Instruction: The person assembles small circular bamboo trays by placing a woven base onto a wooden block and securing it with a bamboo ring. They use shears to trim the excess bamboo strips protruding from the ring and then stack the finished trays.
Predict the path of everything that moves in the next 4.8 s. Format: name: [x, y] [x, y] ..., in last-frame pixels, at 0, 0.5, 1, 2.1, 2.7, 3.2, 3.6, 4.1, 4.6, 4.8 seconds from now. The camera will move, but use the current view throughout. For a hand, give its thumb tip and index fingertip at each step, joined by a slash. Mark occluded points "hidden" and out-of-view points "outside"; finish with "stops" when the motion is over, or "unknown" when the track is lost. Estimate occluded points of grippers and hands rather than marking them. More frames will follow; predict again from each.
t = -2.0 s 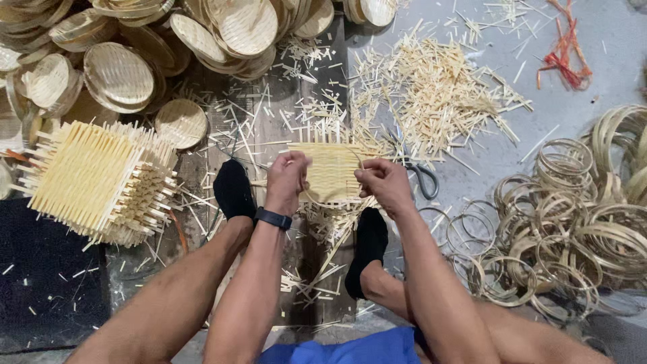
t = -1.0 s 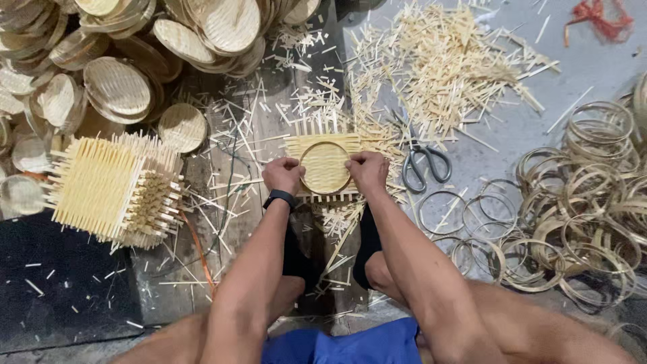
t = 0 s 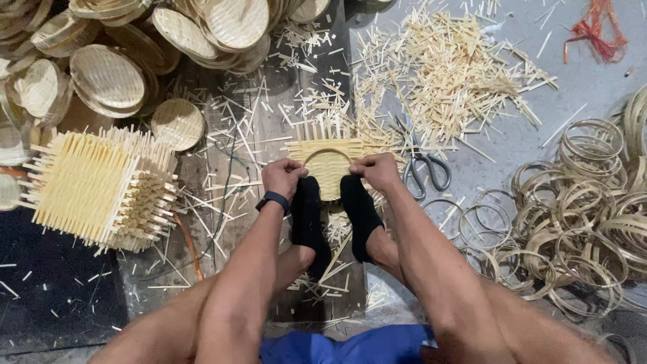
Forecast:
large metal shears: [418, 156] [418, 156] [418, 156] [415, 167] [413, 190] [368, 201] [382, 188] [371, 175] [366, 170] [373, 174]
woven bamboo tray base: [328, 170] [340, 174] [338, 174] [338, 180] [339, 175] [331, 174] [335, 172] [331, 174] stops
left hand: [305, 170]/[299, 166] [338, 151]/[337, 147] [335, 147]/[331, 149] [324, 194]/[323, 178] [333, 188]/[340, 161] [336, 186]/[334, 167] [339, 187]/[334, 166] [333, 190]/[334, 168] [338, 181]/[324, 167] [335, 185]/[326, 163]
right hand: [351, 168]/[354, 166] [334, 194]/[330, 207] [351, 153]/[356, 164] [422, 190]/[433, 178] [400, 201]/[408, 210] [359, 209]/[367, 225] [384, 202]/[402, 190] [381, 188]/[396, 175] [374, 184]/[391, 170] [390, 183]/[401, 173]

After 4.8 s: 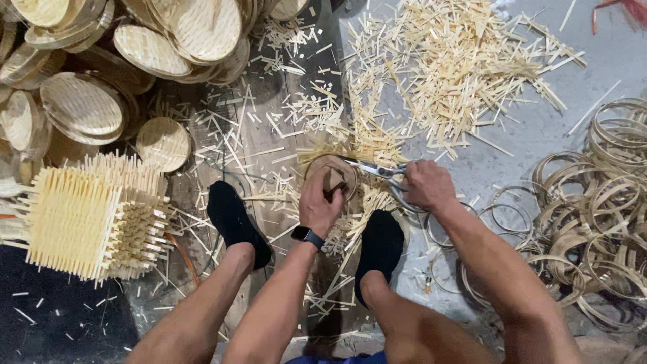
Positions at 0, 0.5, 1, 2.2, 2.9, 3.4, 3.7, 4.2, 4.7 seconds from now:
large metal shears: [383, 173] [385, 170] [387, 171] [382, 174] [385, 179] [425, 220] [449, 146] [439, 155] [439, 155]
woven bamboo tray base: [330, 180] [332, 179] [334, 179] [340, 186] [338, 187] [323, 185] [326, 190] [342, 201] [344, 203]
thin bamboo ring: [330, 180] [332, 179] [334, 179] [340, 186] [338, 187] [323, 185] [326, 190] [342, 199] [344, 201]
round wooden block with square knob: [332, 181] [333, 180] [336, 180] [341, 187] [340, 189] [323, 187] [327, 190] [343, 203] [343, 203]
bunch of bamboo offcuts: [374, 144] [374, 144] [374, 144] [374, 144] [374, 144] [374, 144] [434, 55] hidden hidden
left hand: [338, 191]/[327, 168] [346, 194]/[340, 172] [343, 190]/[331, 168] [340, 198]/[340, 175] [330, 198]/[347, 183] [328, 194]/[317, 175] [314, 177]/[302, 167] [324, 186]/[315, 180] [325, 191]/[318, 188]
right hand: [401, 183]/[413, 172] [403, 182]/[415, 170] [405, 182]/[416, 171] [396, 188]/[415, 171] [397, 191]/[413, 185] [430, 228]/[433, 223] [434, 163]/[451, 170] [360, 187]/[362, 183] [361, 184]/[362, 183]

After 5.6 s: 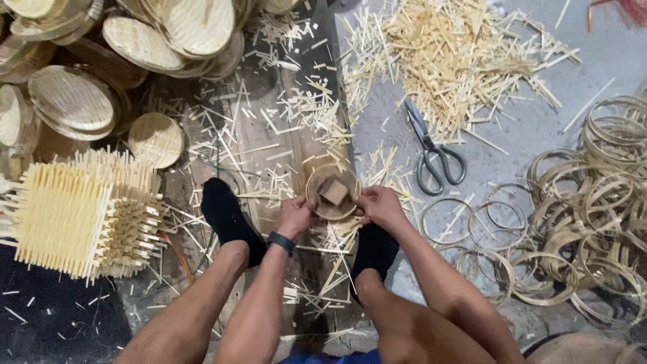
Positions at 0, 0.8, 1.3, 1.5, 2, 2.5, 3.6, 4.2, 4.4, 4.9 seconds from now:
woven bamboo tray base: [333, 192] [314, 194] outside hidden hidden hidden hidden hidden hidden hidden
thin bamboo ring: [333, 192] [314, 194] outside hidden hidden hidden hidden hidden hidden hidden
round wooden block with square knob: [334, 192] [354, 203] [363, 210] [361, 214] [333, 180] [328, 173] hidden hidden hidden hidden
woven bamboo tray base: [59, 218] [59, 218] [59, 218] [59, 218] [59, 218] [74, 217] [325, 177] [322, 175] [325, 174] [336, 170]
left hand: [313, 197]/[316, 199] [304, 166]/[304, 181] [80, 48]/[150, 54] [246, 125]/[262, 136] [321, 188]/[310, 179] [134, 197]/[118, 174] [329, 223]/[333, 205] [304, 184]/[296, 177] [304, 184]/[296, 178] [293, 168]/[248, 154]
right hand: [354, 195]/[358, 197] [371, 191]/[364, 196] [376, 198]/[372, 206] [373, 200]/[369, 208] [362, 172]/[355, 177] [352, 181]/[346, 184] [351, 181]/[351, 171] [347, 175]/[349, 165] [349, 174]/[355, 165] [476, 212]/[480, 207]

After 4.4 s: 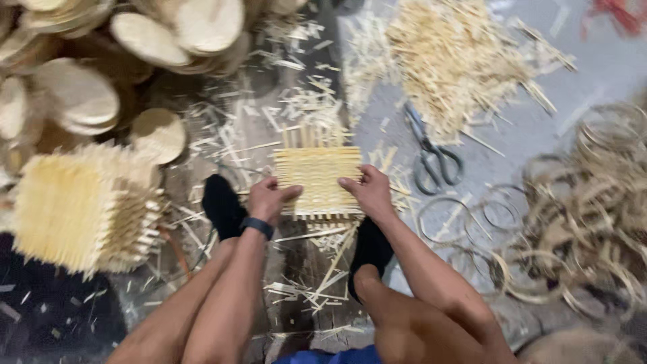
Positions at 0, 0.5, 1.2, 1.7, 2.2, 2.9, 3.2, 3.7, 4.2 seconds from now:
thin bamboo ring: [488, 224] [488, 224] [502, 214] [393, 242] [364, 223] [336, 189] [333, 191] [333, 177] [333, 173]
left hand: [299, 190]/[290, 184] [287, 174]/[243, 160] [311, 170]/[293, 155] [340, 167]/[365, 212] [312, 171]/[341, 207] [303, 157]/[294, 174] [295, 153]/[291, 172] [304, 173]/[299, 167] [305, 175]/[300, 167]
right hand: [342, 181]/[349, 171] [467, 219]/[472, 215] [484, 198]/[476, 188] [366, 223]/[367, 201] [327, 205]/[333, 199] [360, 157]/[364, 184] [352, 162]/[353, 181] [355, 171]/[359, 161] [358, 171]/[361, 163]

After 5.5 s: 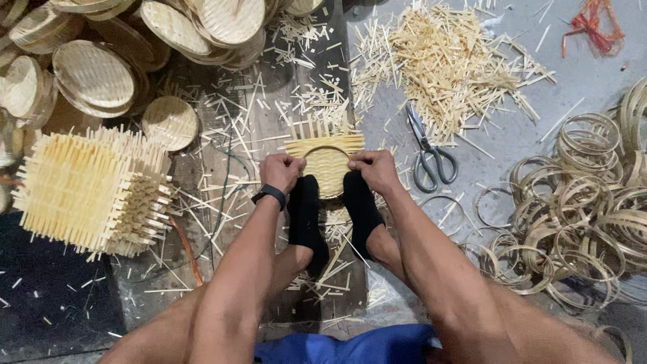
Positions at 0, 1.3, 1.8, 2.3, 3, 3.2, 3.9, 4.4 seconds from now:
large metal shears: [427, 149] [427, 149] [427, 149] [427, 149] [426, 148] [417, 156] [392, 175] [376, 175]
left hand: [303, 160]/[297, 164] [323, 135]/[322, 140] [299, 143]/[299, 147] [302, 155]/[297, 152] [323, 193]/[327, 178] [335, 180]/[323, 157] [320, 181]/[320, 151] [336, 175]/[334, 155]
right hand: [351, 163]/[352, 157] [344, 146]/[349, 152] [324, 135]/[330, 136] [337, 132]/[340, 130] [428, 178]/[438, 166] [420, 186]/[431, 168] [376, 188]/[390, 197] [387, 188]/[398, 181]

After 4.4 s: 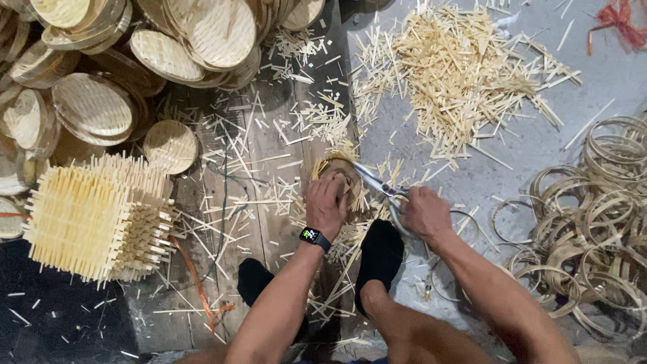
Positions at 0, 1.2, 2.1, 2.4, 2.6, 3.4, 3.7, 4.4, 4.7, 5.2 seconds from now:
large metal shears: [388, 191] [386, 179] [384, 179] [384, 178] [381, 176] [385, 175] [374, 176] [427, 160] stops
round wooden block with square knob: [336, 180] [333, 183] [338, 185] [336, 182] [335, 183] [333, 188] [336, 191] [346, 197] [346, 197] [341, 192]
woven bamboo tray base: [336, 179] [332, 183] [335, 186] [333, 181] [333, 183] [331, 188] [334, 191] [343, 196] stops
thin bamboo ring: [336, 179] [332, 183] [335, 186] [333, 181] [333, 183] [331, 188] [334, 191] [342, 195] stops
left hand: [343, 195]/[341, 175] [344, 191]/[336, 177] [336, 197]/[334, 175] [340, 197]/[338, 175] [345, 196]/[342, 174] [335, 202]/[339, 177] [331, 204]/[343, 186] [326, 187]/[320, 183] [325, 186]/[318, 184] [327, 205]/[331, 203]
right hand: [400, 205]/[414, 197] [392, 196]/[414, 178] [400, 187]/[413, 179] [402, 187]/[414, 183] [390, 193]/[409, 176] [399, 190]/[418, 183] [388, 191]/[404, 177] [364, 186]/[368, 174] [359, 180]/[362, 180] [363, 198]/[363, 201]

